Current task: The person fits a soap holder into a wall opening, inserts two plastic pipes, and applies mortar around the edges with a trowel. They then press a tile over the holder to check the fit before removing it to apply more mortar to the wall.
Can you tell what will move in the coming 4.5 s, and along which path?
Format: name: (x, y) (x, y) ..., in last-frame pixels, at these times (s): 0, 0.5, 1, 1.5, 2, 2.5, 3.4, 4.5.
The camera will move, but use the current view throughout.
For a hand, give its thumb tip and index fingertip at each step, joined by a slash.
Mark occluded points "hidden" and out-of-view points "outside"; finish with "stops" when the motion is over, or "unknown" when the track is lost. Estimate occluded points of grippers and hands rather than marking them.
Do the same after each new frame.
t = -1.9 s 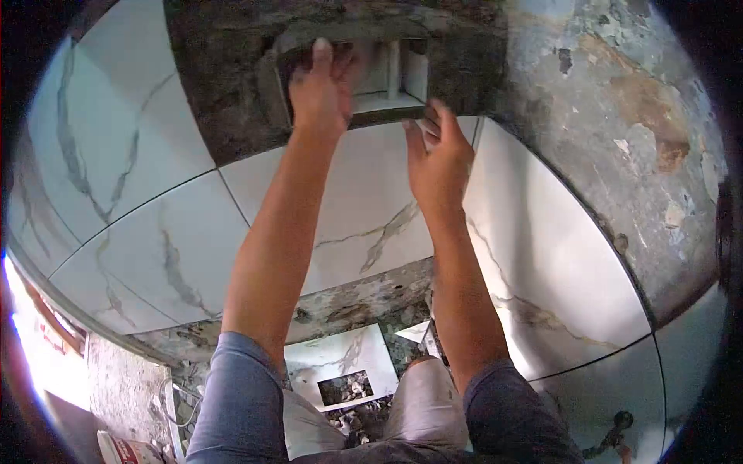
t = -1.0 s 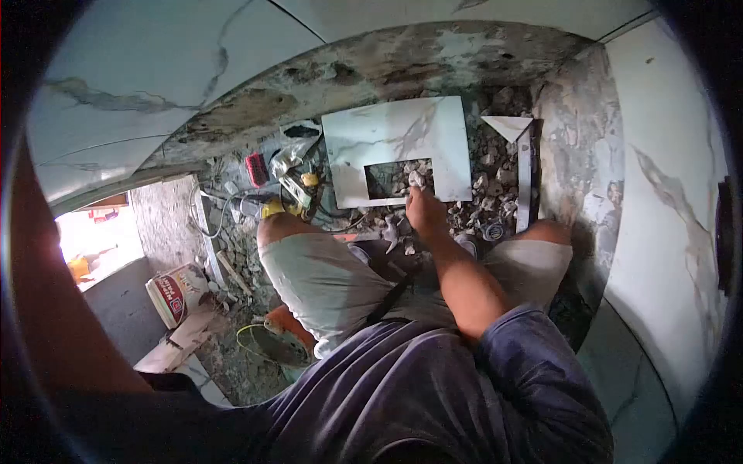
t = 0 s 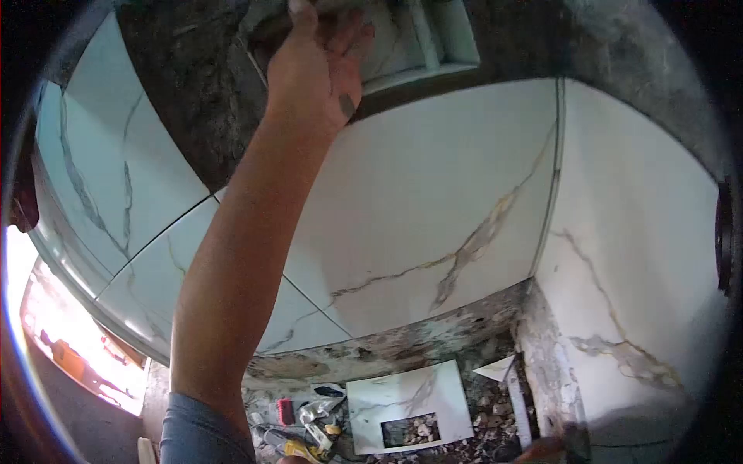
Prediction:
short white plastic pipe: hidden (492, 144) (362, 31) (359, 31) (357, 31) (355, 31) (347, 26) (349, 24)
left hand: (287, 6)/(330, 5) (304, 1)/(331, 19) (309, 4)/(339, 35) outside/(332, 32) outside/(324, 31) outside/(327, 28) outside/(325, 28) outside/(306, 19)
right hand: (384, 401)/(385, 393) (441, 191)/(452, 174) (364, 48)/(374, 18) (371, 55)/(356, 34) (366, 46)/(347, 33) (354, 40)/(347, 21) (330, 24)/(351, 33) (322, 24)/(351, 26)

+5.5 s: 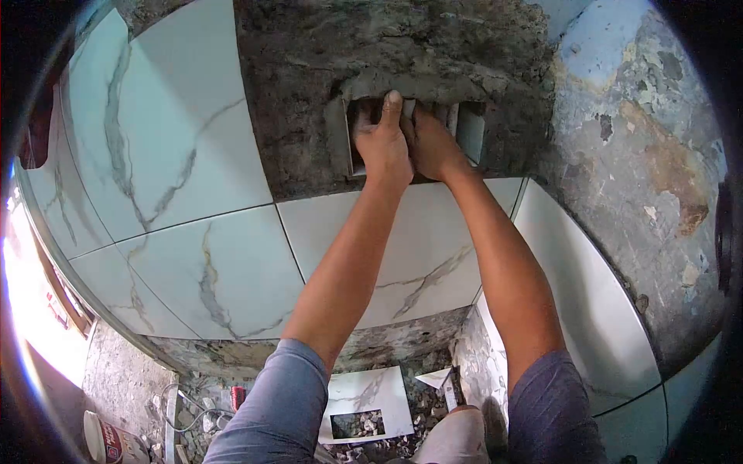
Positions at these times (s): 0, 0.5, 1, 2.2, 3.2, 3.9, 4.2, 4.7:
short white plastic pipe: (407, 115) (407, 114) (409, 111) (427, 109) hidden hidden hidden hidden
left hand: (398, 93)/(386, 99) (395, 92)/(385, 96) (397, 92)/(383, 102) (394, 92)/(379, 98) (394, 96)/(383, 98) (392, 93)/(396, 95) (391, 94)/(392, 96) (345, 102)/(344, 61)
right hand: (397, 118)/(406, 122) (398, 114)/(408, 112) (402, 113)/(401, 116) (415, 115)/(409, 120) (410, 396)/(413, 395) (441, 116)/(429, 101) (420, 104)/(418, 84) (414, 106)/(434, 79)

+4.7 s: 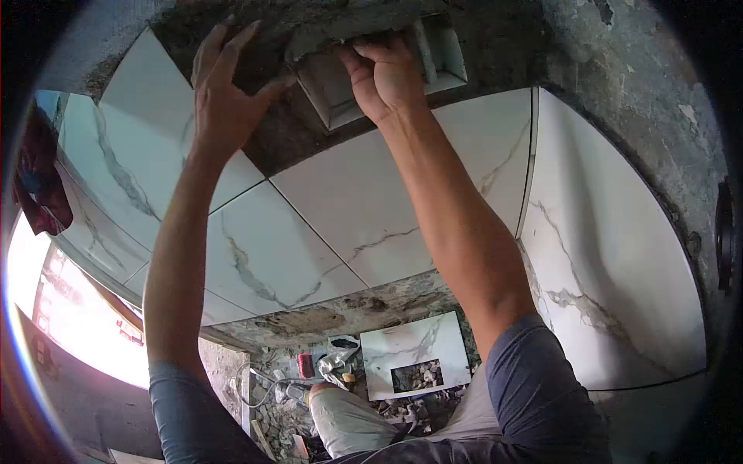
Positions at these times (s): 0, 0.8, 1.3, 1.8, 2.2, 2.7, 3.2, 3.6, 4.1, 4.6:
left hand: (282, 69)/(260, 35) (286, 61)/(283, 25) (282, 63)/(277, 53) (279, 63)/(274, 57) (279, 62)/(272, 56) (280, 64)/(272, 54) (289, 68)/(263, 45) (255, 46)/(242, 15) (279, 76)/(270, 39) (271, 93)/(301, 73)
right hand: (359, 43)/(374, 7) (377, 32)/(373, 14) (372, 34)/(372, 12) (372, 33)/(364, 15) (372, 33)/(369, 15) (373, 37)/(363, 20) (374, 32)/(367, 16) (373, 34)/(368, 13) (368, 42)/(372, 19) (377, 39)/(366, 32)

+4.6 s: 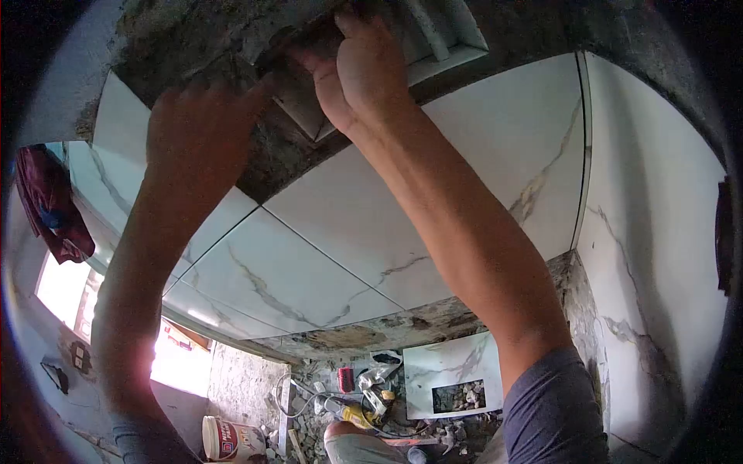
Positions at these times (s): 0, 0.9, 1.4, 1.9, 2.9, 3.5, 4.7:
left hand: (229, 112)/(262, 80) (232, 87)/(217, 60) (235, 80)/(221, 55) (234, 84)/(224, 60) (243, 80)/(226, 59) (294, 64)/outside (284, 45)/outside
right hand: (352, 16)/(347, 14) (342, 14)/outside (357, 5)/outside (353, 6)/outside (353, 5)/outside (357, 6)/outside (353, 10)/outside

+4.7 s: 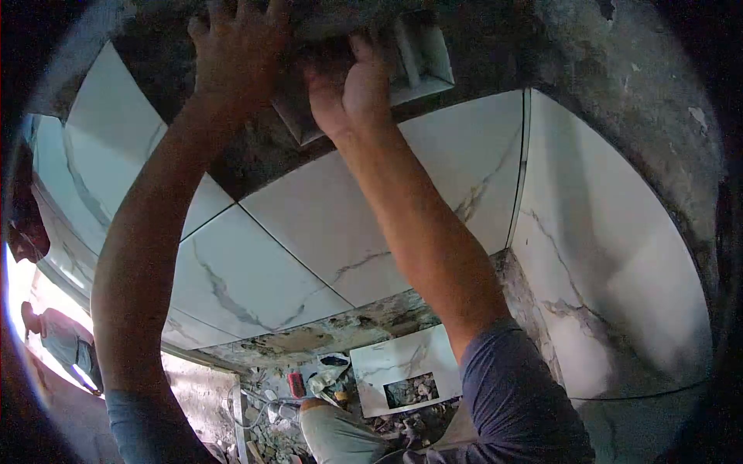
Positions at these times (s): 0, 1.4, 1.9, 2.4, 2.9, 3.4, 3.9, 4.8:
short white plastic pipe: hidden hidden (373, 338) (312, 89) (323, 83) (349, 82) (321, 82) (314, 99)
left hand: (290, 54)/outside (284, 106)/(279, 33) (281, 60)/outside (276, 63)/outside (271, 57)/outside (272, 54)/outside (271, 46)/outside (265, 49)/outside
right hand: (356, 35)/(339, 18) (453, 411)/(455, 408) (384, 352)/(386, 344) (314, 85)/(332, 59) (322, 80)/(343, 56) (353, 65)/(372, 57) (325, 66)/(319, 60) (289, 59)/(298, 60)

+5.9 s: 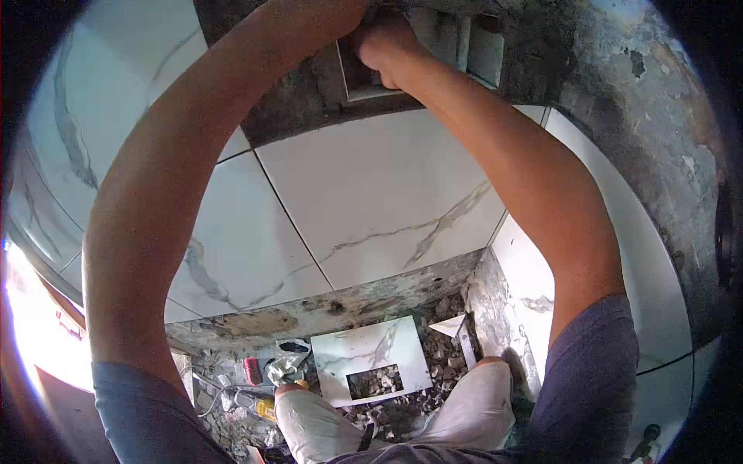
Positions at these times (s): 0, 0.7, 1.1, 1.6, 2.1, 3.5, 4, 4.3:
left hand: outside outside outside (366, 23)/outside outside (255, 270)/(235, 245) (282, 108)/(288, 76) (288, 112)/(289, 82)
right hand: (347, 29)/(354, 27) (346, 47)/(354, 42) (374, 63)/(376, 50) (398, 66)/(419, 43) (526, 183)/(549, 172) (385, 156)/(396, 121) (342, 132)/(366, 100) (325, 121)/(335, 112)

